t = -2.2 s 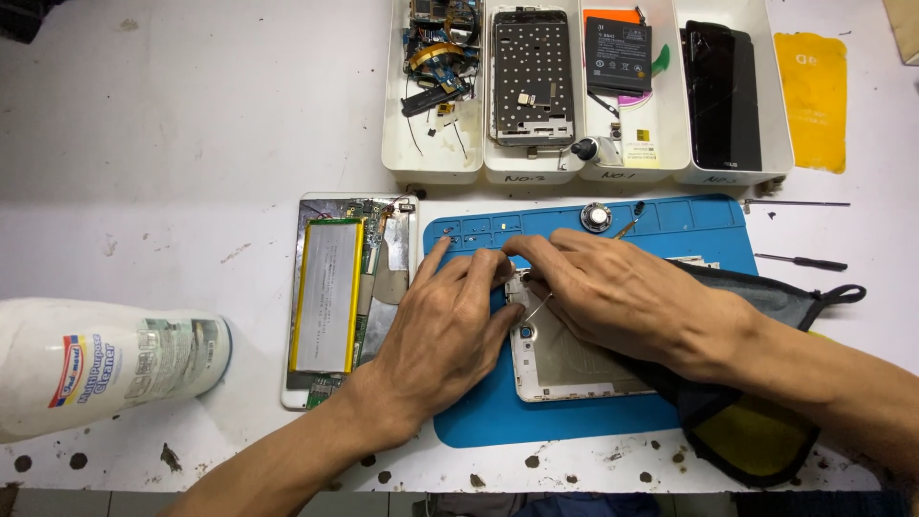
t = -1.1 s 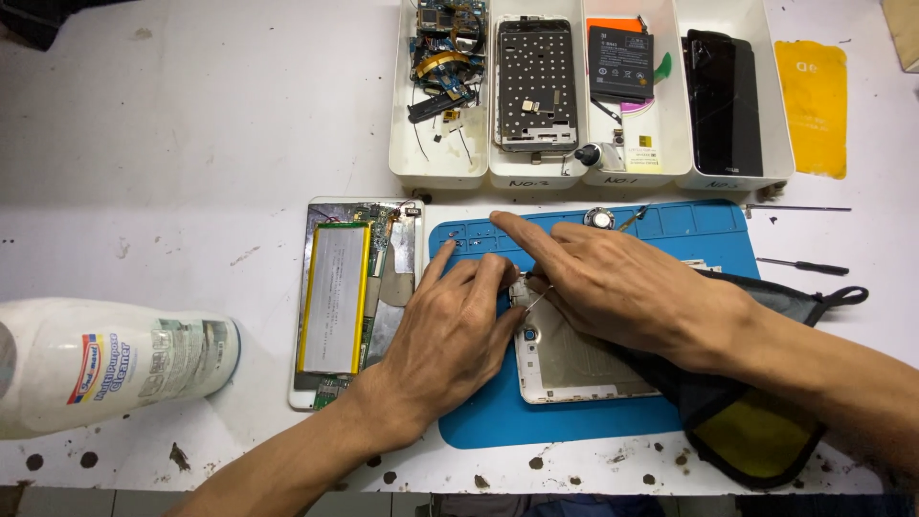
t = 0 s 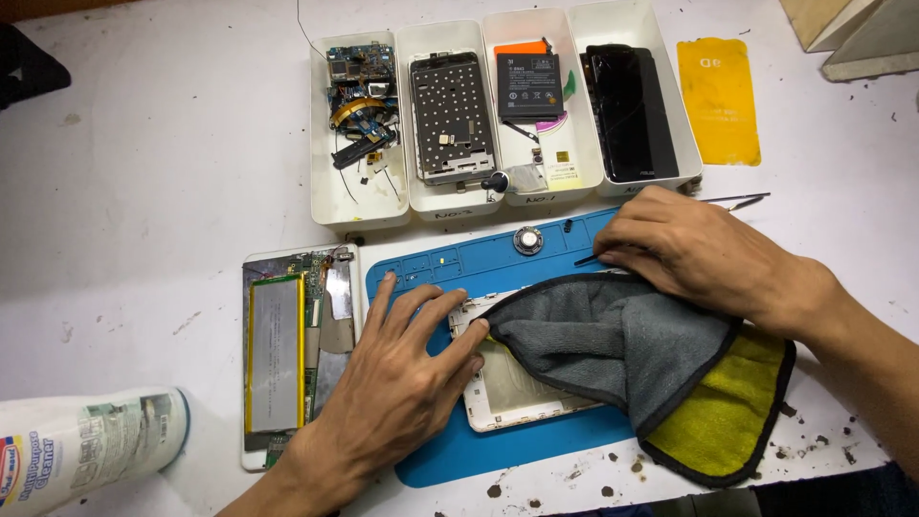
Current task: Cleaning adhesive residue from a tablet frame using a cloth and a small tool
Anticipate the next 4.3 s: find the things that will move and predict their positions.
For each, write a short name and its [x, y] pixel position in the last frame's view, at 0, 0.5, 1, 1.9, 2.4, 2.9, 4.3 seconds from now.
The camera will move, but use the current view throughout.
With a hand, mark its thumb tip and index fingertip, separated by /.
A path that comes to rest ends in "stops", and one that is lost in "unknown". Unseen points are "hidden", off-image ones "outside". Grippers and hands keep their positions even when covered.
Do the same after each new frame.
grey and yellow microfiber cloth: [646, 359] [646, 359] [646, 359] [646, 359] [646, 359] [646, 359] [677, 377]
long thin metal pry tool: [668, 230] [643, 236] [632, 232] [612, 227] stops
small black-handled screwdriver: [731, 256] [731, 256] [731, 256] [731, 256] [648, 246] [562, 236] [567, 254]
left hand: [476, 360]/[483, 325] [473, 360]/[482, 325] [459, 359]/[482, 324] [467, 357]/[483, 326] [465, 357]/[483, 325] [460, 357]/[481, 323] [468, 360]/[460, 303]
right hand: [607, 263]/[592, 248] [608, 253]/[589, 241] [563, 243]/[550, 223] [737, 247]/[728, 232] [671, 246]/[653, 221] [568, 258]/[559, 243] [496, 324]/[491, 306]

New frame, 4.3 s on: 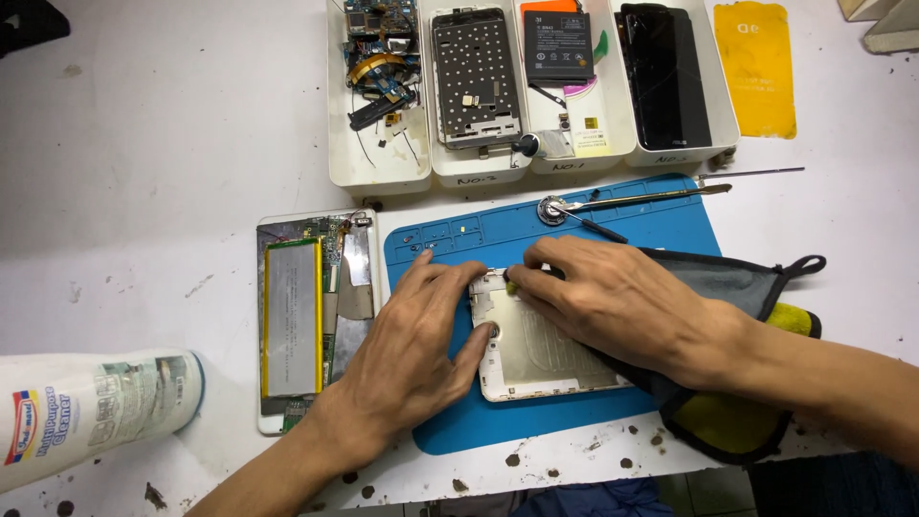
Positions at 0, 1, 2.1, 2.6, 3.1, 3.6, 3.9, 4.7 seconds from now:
grey and yellow microfiber cloth: [704, 352] [689, 341] hidden [783, 280] [743, 266] stops
left hand: [491, 329]/[486, 270] [488, 333]/[473, 264] [502, 409]/[492, 285] [501, 409]/[488, 260] [500, 406]/[501, 306] [500, 407]/[505, 322] stops
right hand: [521, 294]/[516, 275] [501, 287]/[494, 275] unknown

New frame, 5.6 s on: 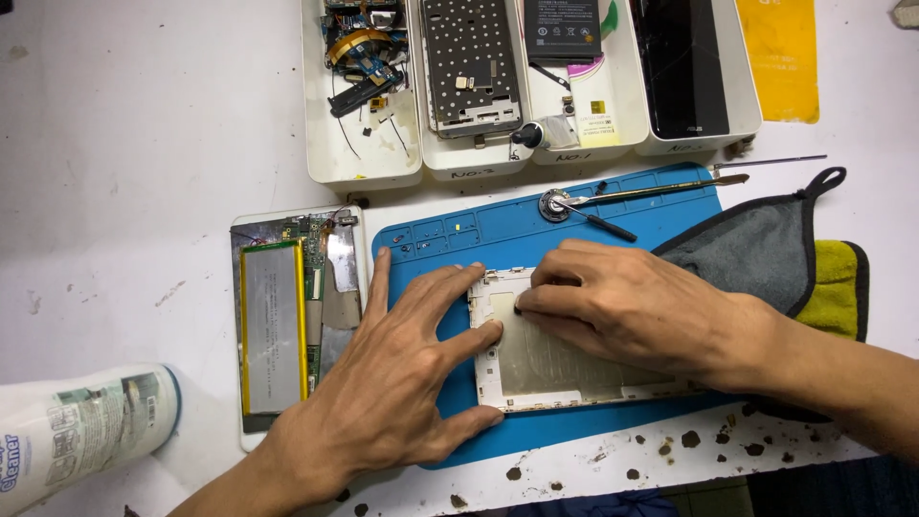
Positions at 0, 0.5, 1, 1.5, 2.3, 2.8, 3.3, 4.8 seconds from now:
grey and yellow microfiber cloth: [757, 270] [756, 271] [761, 273] [764, 274] [803, 363] [843, 345] outside [742, 408]
right hand: [531, 316]/[523, 299] [534, 316]/[522, 299] [528, 306]/[522, 292] [525, 318]/[524, 307] [673, 278]/[656, 257] [856, 276]/[827, 247] [827, 365]/[823, 332] [526, 302]/[514, 289]

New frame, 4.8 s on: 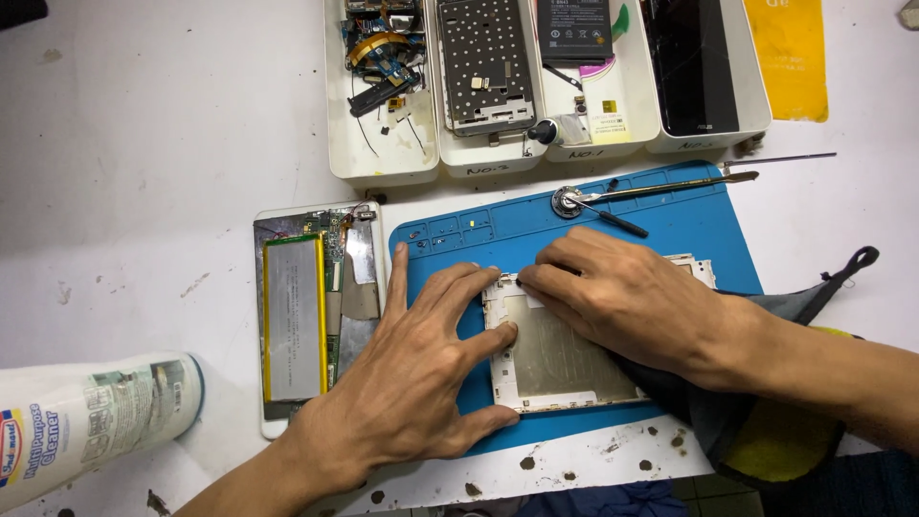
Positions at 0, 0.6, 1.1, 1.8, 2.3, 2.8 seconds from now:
grey and yellow microfiber cloth: [754, 395] [752, 400] [746, 399] [742, 397] [738, 387] [739, 384]
right hand: [540, 294]/[528, 281] [536, 296]/[531, 284] [528, 284]/[524, 273] [548, 289]/[533, 279] [514, 271]/[508, 259] [520, 288]/[512, 270]

